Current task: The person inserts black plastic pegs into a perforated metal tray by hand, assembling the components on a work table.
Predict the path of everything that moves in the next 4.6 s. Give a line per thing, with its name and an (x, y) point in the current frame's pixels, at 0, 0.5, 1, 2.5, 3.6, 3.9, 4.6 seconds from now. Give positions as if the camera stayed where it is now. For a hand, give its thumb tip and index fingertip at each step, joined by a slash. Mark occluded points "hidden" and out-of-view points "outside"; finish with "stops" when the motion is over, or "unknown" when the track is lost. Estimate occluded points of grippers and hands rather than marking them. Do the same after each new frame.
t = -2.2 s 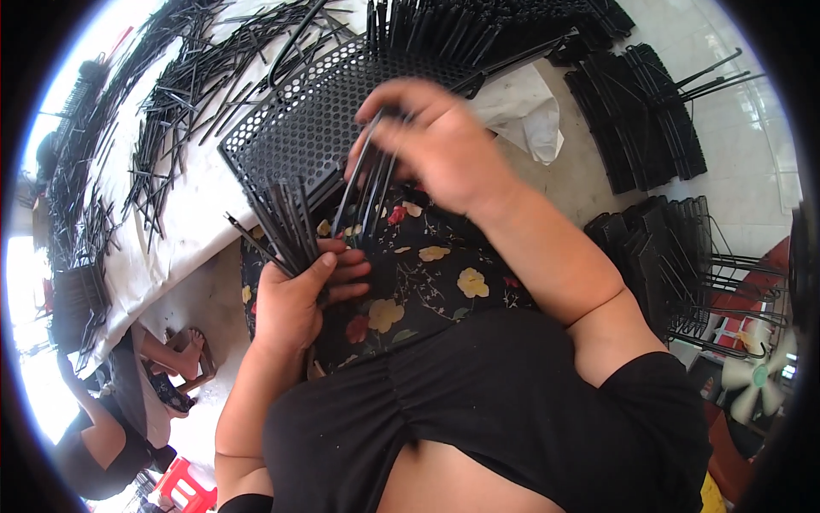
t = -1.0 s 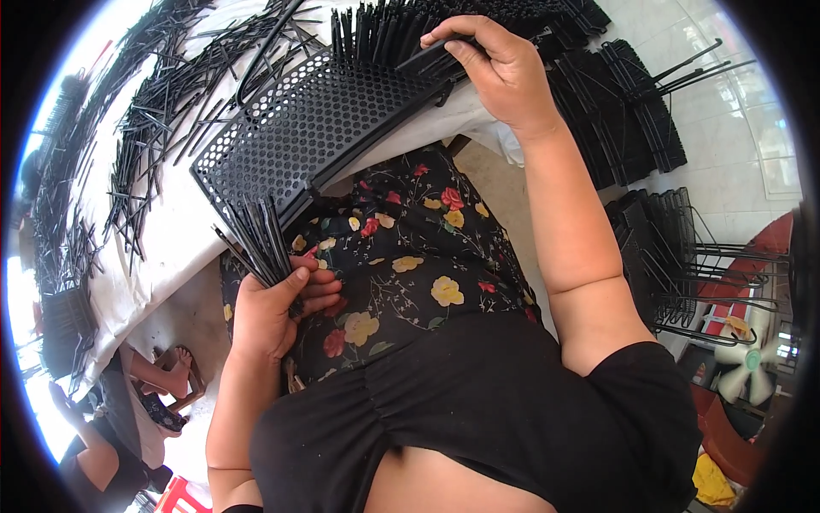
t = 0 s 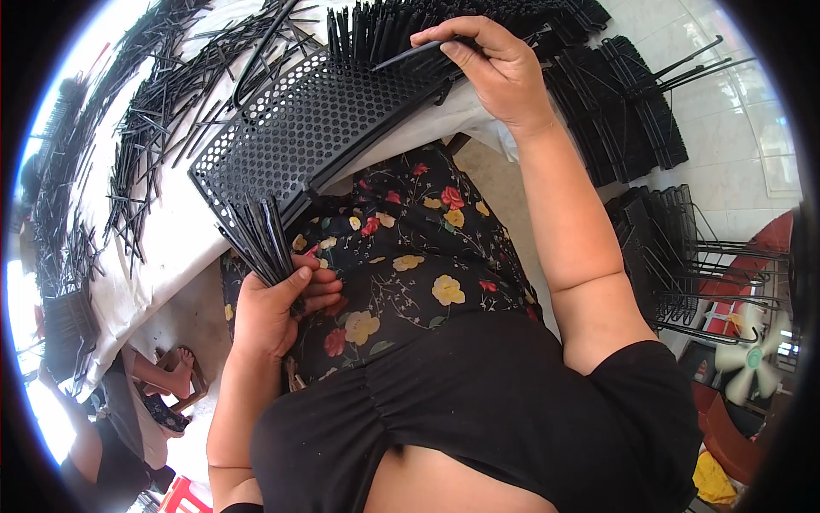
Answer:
small bunch of black pegs: (425, 56) (435, 56) (432, 53) (405, 26) (427, 34) hidden hidden
right hand: (442, 46)/(427, 37) (458, 33)/(456, 20) (453, 30)/(448, 16) (415, 11)/outside (434, 16)/(441, 6) (442, 26)/(450, 10) (451, 34)/(462, 21)

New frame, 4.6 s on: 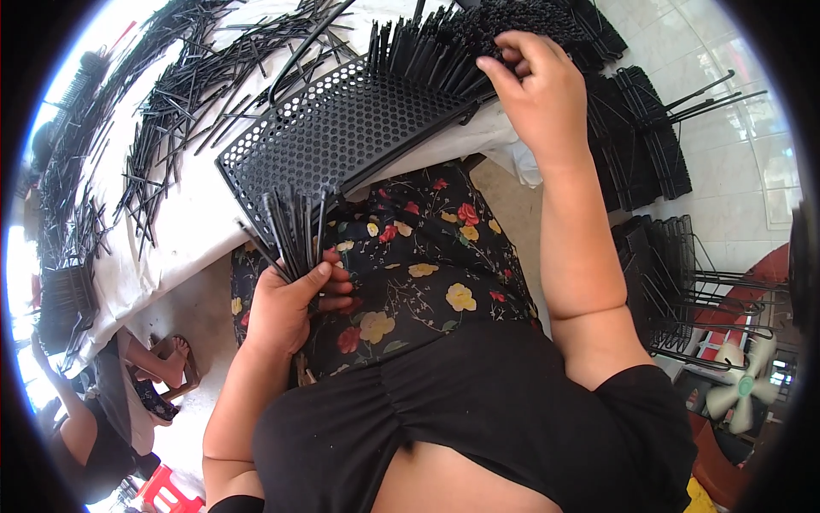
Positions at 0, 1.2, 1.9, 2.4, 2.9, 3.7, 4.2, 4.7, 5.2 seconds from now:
bundle of black plastic pegs: (293, 239) (305, 253) (298, 256) (297, 245) (287, 241) (291, 237) (291, 236) (295, 233) (300, 231)
small bunch of black pegs: hidden (339, 240) (327, 251) (334, 245) (405, 56) (408, 62) (403, 65) (400, 67) (381, 50)
left hand: (324, 262)/(333, 256) (319, 267)/(351, 247) (324, 269)/(337, 253) (326, 275)/(336, 264) (313, 265)/(328, 258) stops
right hand: (486, 60)/(498, 48) (321, 230)/(320, 228) (309, 229)/(305, 224) (322, 212)/(305, 187) (437, 35)/(430, 22) (430, 49)/(431, 36) (428, 50)/(428, 37) (424, 52)/(420, 38) (388, 21)/(387, 6)

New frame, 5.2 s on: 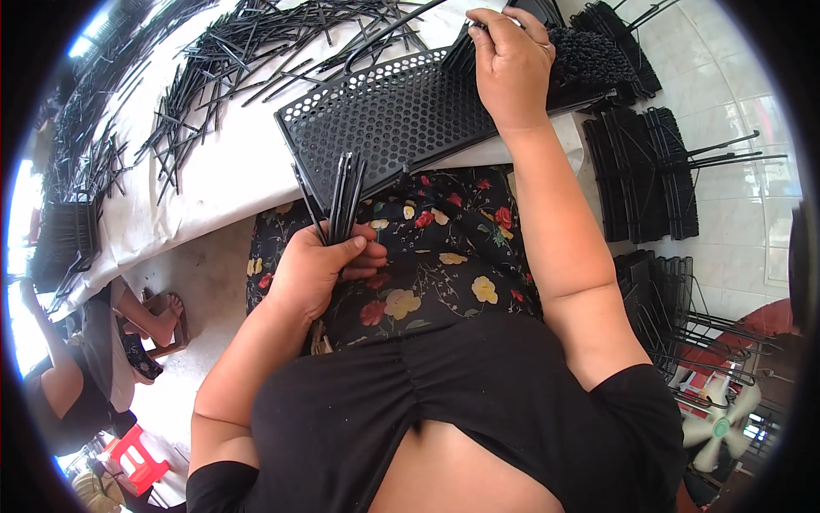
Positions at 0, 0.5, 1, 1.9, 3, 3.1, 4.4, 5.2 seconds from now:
small bunch of black pegs: (464, 49) (483, 57) hidden hidden hidden hidden hidden hidden
single black plastic peg: hidden hidden (431, 81) (452, 36) (446, 35) (446, 35) (448, 37) hidden
right hand: (477, 25)/(479, 11) (496, 31)/(497, 13) (458, 56)/(466, 32) (467, 6)/outside (458, 0)/outside outside (459, 5)/outside outside

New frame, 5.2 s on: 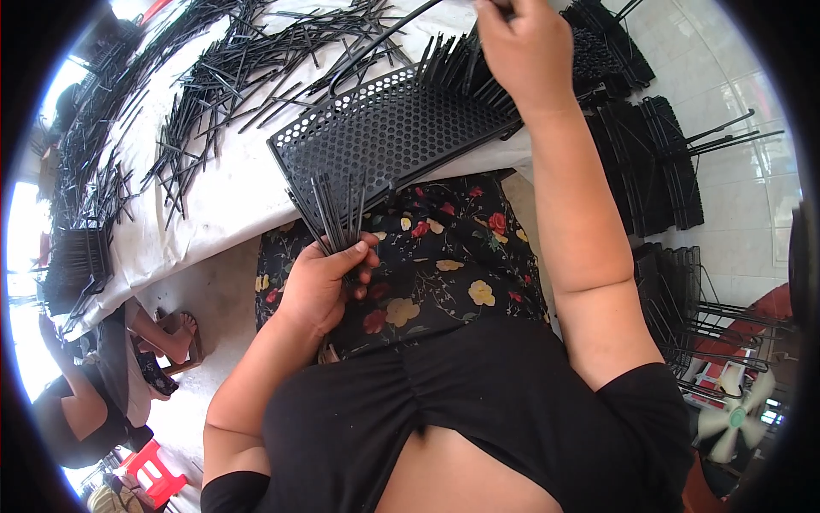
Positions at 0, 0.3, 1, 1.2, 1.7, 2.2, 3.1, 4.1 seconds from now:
bundle of black plastic pegs: (336, 218) (345, 219) (352, 207) (365, 205) (371, 223) (371, 226) (323, 221) (330, 217)
small bunch of black pegs: hidden hidden hidden (396, 197) (395, 217) (397, 222) (517, 101) (503, 101)
left hand: (362, 242)/(371, 241) (367, 236)/(383, 231) (373, 230)/(389, 230) (384, 226)/(400, 227) (399, 253)/(415, 252) (398, 253)/(412, 253) (366, 243)/(369, 238) (367, 244)/(370, 237)
right hand: outside (491, 46)/(500, 28) (460, 98)/(464, 92) (405, 174)/(400, 143) (391, 206)/(376, 179) (390, 203)/(376, 180) (548, 91)/(551, 76) (526, 79)/(525, 64)

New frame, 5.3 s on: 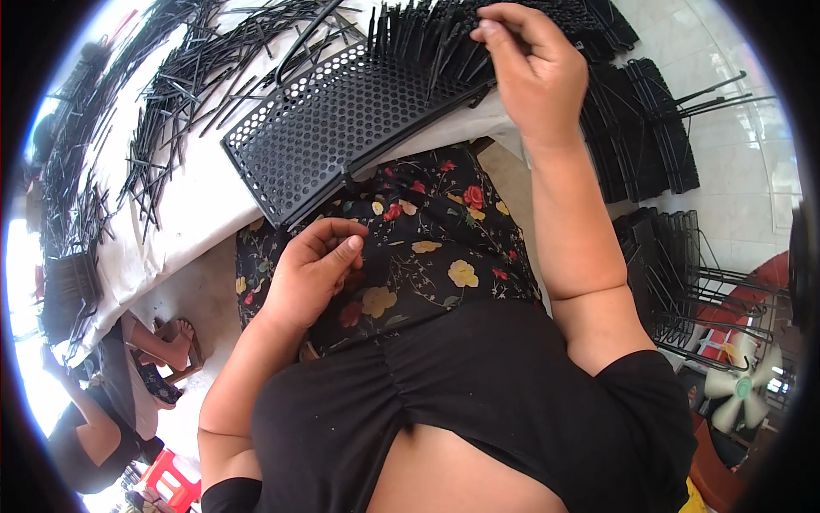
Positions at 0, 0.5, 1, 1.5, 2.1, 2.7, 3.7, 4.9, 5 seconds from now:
left hand: (354, 236)/(366, 233) (354, 245)/(333, 207) (358, 248)/(325, 206) (362, 255)/(350, 222) (357, 254)/(349, 228) (287, 37)/(278, 14) (169, 156)/(162, 131) (170, 138)/(146, 144) (166, 138)/(148, 147)
right hand: (491, 26)/outside (419, 61)/(457, 16) (461, 32)/outside (450, 17)/outside (433, 13)/outside (381, 229)/(376, 216) (392, 206)/(382, 195) (394, 217)/(378, 193) (395, 218)/(379, 194)

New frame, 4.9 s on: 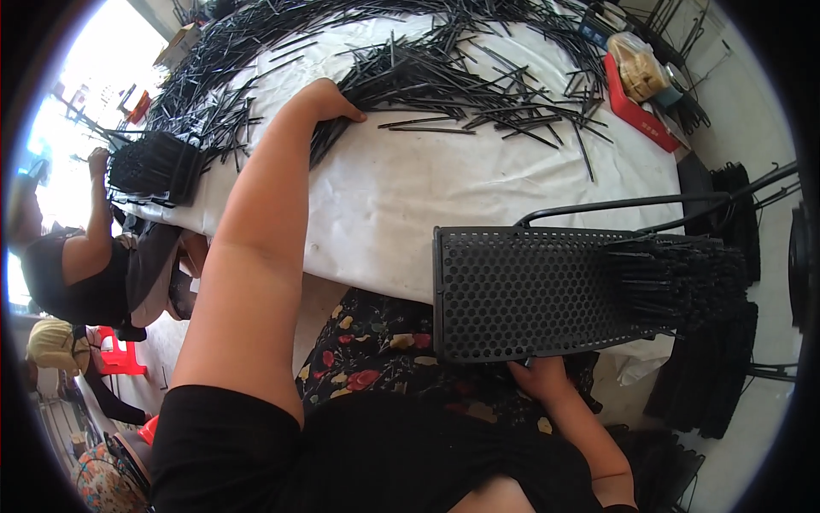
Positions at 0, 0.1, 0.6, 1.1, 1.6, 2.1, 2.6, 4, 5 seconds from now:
large handful of black pegs: (343, 109) (342, 111) (350, 98) (313, 9) (352, 36) (386, 70) (339, 16) (462, 376) (501, 291)
left hand: (363, 123)/(332, 104) (359, 119)/(333, 109) (339, 104)/(337, 91) (296, 19)/outside (369, 12)/(364, 11) (424, 78)/(408, 73) outside/(363, 6) (494, 332)/(504, 318) (523, 261)/(532, 241)
right hand: (508, 357)/(511, 331) (508, 357)/(510, 331) (515, 348)/(511, 325) (511, 347)/(513, 323) (506, 348)/(507, 323) (510, 349)/(509, 323) (508, 340)/(507, 329) (531, 441)/(436, 408) (504, 382)/(478, 386)

